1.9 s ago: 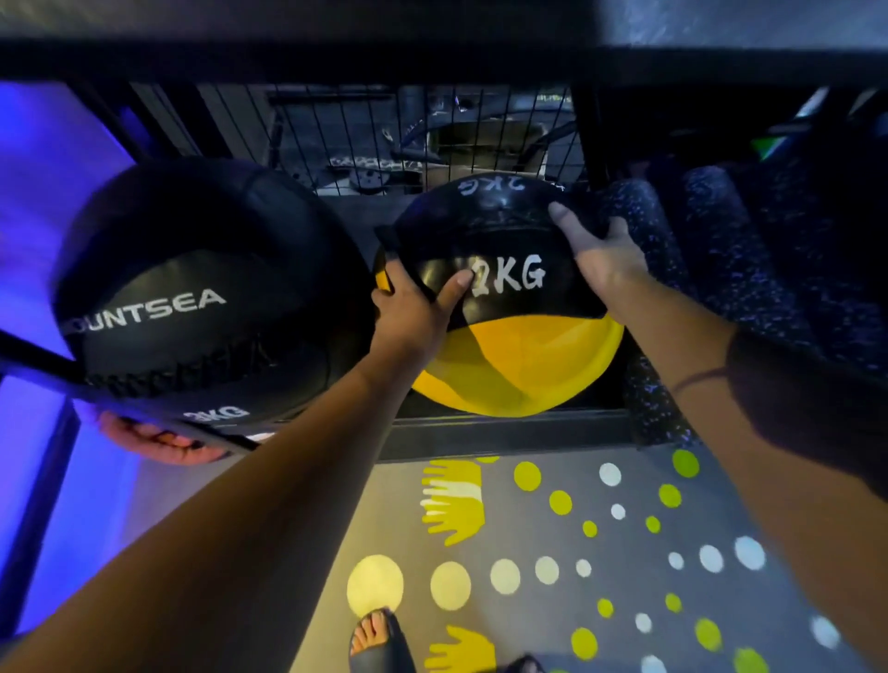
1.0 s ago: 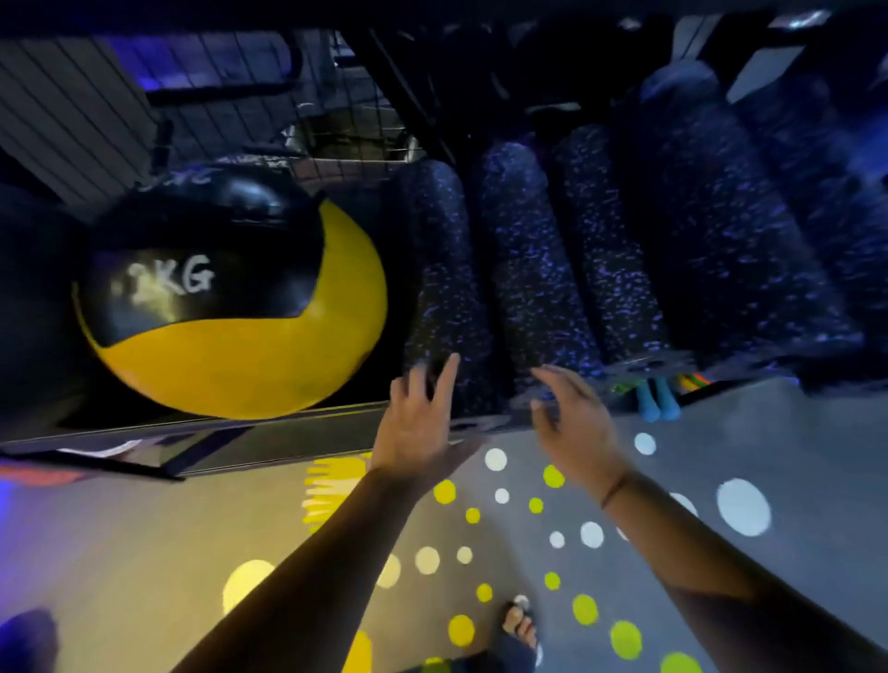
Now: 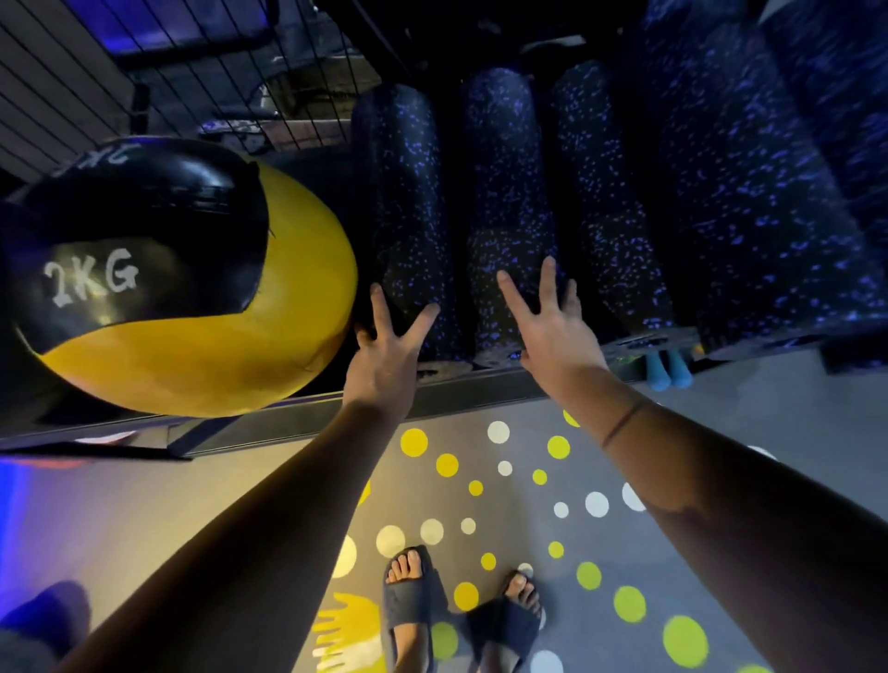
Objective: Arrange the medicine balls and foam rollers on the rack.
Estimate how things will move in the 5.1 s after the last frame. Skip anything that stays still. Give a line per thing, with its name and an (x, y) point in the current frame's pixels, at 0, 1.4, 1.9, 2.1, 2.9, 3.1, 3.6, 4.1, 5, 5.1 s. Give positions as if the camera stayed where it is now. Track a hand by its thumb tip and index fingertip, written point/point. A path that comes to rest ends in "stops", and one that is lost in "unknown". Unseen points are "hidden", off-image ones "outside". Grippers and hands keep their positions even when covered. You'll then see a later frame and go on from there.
yellow and black 2KG medicine ball: (183, 278) (183, 278) (182, 288) (207, 291) (205, 274) (207, 283) (215, 299) (232, 277) (200, 290) (200, 290)
slim blue-speckled foam roller: (508, 219) (494, 192) stops
left hand: (408, 373)/(432, 303) (287, 380)/(279, 348) (24, 412)/(20, 403) outside/(97, 359) (52, 355)/(109, 357) (42, 387)/(45, 377) outside/(116, 403) (50, 390)/(146, 392) (399, 463)/(405, 467) (435, 443)/(439, 434)
right hand: (530, 359)/(509, 275) (432, 308)/(423, 262) outside/(107, 208) (41, 115)/(141, 133) (56, 188)/(167, 168) (70, 224)/(184, 181) (79, 202)/(181, 173) (98, 225)/(165, 172) (592, 433)/(620, 395) (627, 430)/(650, 390)

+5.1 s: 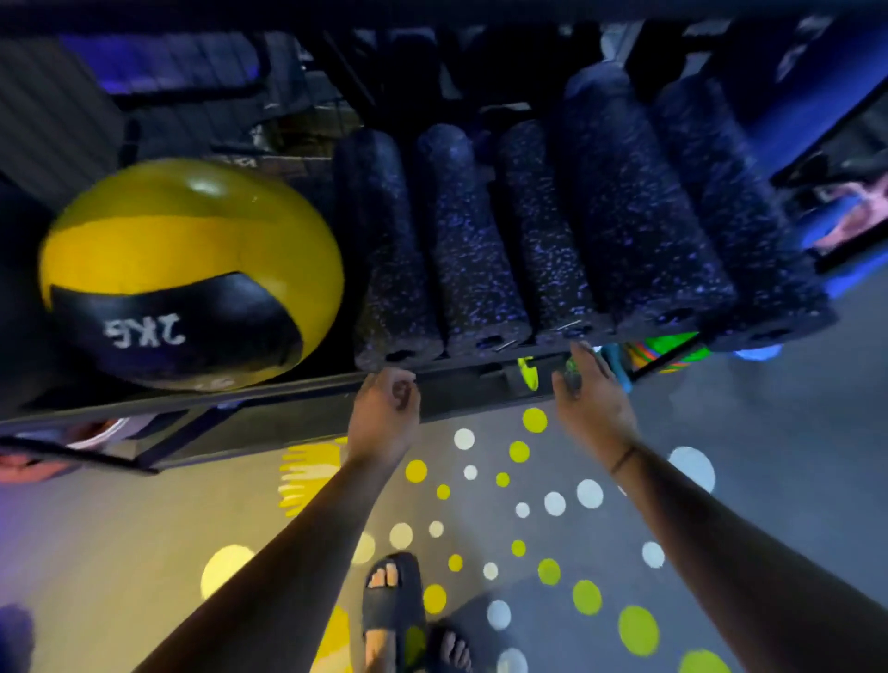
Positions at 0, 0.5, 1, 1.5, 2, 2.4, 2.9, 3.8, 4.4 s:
thick blue-speckled foam roller: (641, 205) (641, 205) (638, 201) (624, 200) (583, 194) (575, 202) (516, 214) (516, 221) (516, 221)
thick blue-speckled foam roller: (740, 212) (740, 212) (740, 212) (740, 212) (740, 212) (740, 212) (732, 203) (596, 165) (585, 173)
smooth black foam roller: hidden hidden hidden hidden (663, 168) (663, 168) (663, 168) (687, 193) (693, 184)
slim blue-speckled foam roller: (469, 240) (469, 240) (472, 224) (474, 231) (480, 228) (493, 216) hidden hidden hidden
left hand: (412, 392)/(416, 386) (441, 346)/(429, 325) (517, 331)/(529, 271) (496, 339)/(521, 280) (520, 331)/(520, 273) (529, 291)/(496, 249) (627, 290)/(592, 225) (694, 161)/(604, 63) (670, 165)/(585, 96)
right hand: (560, 380)/(578, 352) (567, 320)/(574, 302) (620, 274)/(714, 214) (633, 253)/(676, 227) (597, 234)/(636, 201) (594, 223)/(641, 199) (721, 283)/(813, 227) (680, 257)/(688, 250) (630, 271)/(690, 244)

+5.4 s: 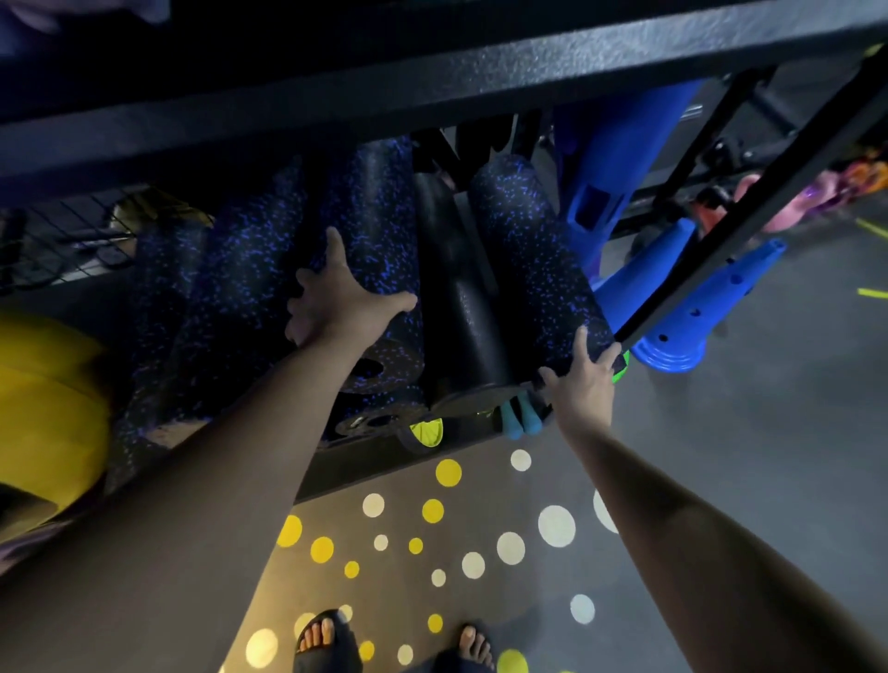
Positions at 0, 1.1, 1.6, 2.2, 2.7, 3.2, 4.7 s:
thick blue-speckled foam roller: (236, 298) (236, 298) (236, 298) (236, 298) (236, 298) (236, 298) (380, 254)
thick blue-speckled foam roller: (372, 257) (496, 229) (498, 237) stops
left hand: (417, 297)/(328, 225) (535, 233)/(449, 243) (534, 285)/(476, 252) (480, 390)/(458, 330) (479, 378)/(463, 325) (464, 393)/(462, 343) (426, 318)/(358, 298)
right hand: (543, 375)/(583, 332) (573, 247)/(570, 240) (565, 292)/(557, 281) (593, 331)/(588, 306) (580, 354)/(582, 313) (592, 371)/(601, 321) (448, 332)/(458, 318)

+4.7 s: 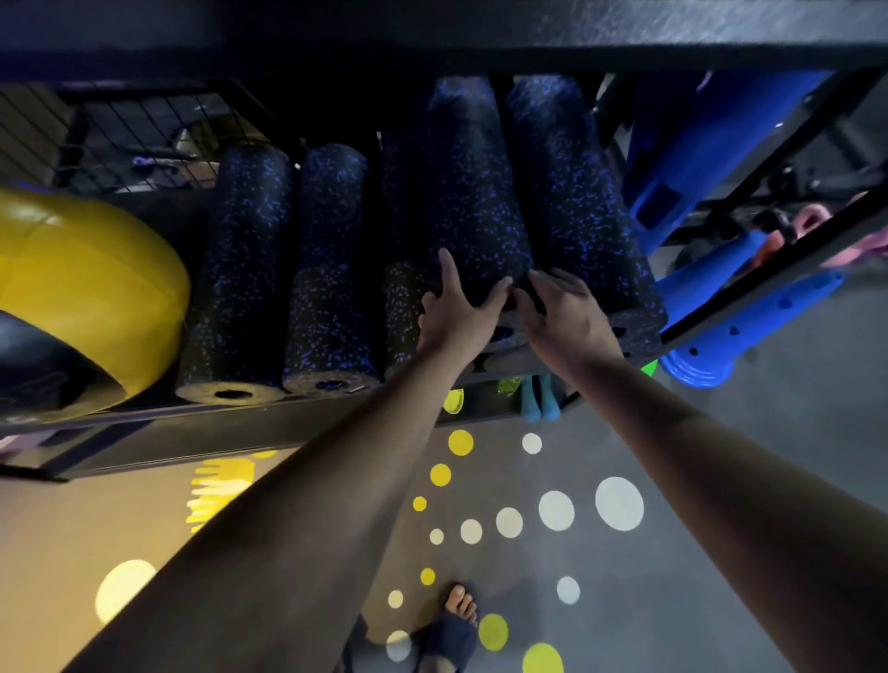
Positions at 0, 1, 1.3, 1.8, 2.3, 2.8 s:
thick blue-speckled foam roller: (475, 208) (496, 219) (495, 219) (491, 214) (483, 218) (483, 218)
left hand: (508, 277)/(440, 249) (463, 340)/(541, 278) (459, 341)/(539, 276) (451, 342)/(529, 270) (353, 365)/(350, 317) (339, 406)/(340, 347)
right hand: (526, 295)/(533, 285) (582, 334)/(609, 259) (580, 335)/(607, 259) (588, 327)/(615, 254) (531, 321)/(535, 270) (417, 372)/(409, 339)

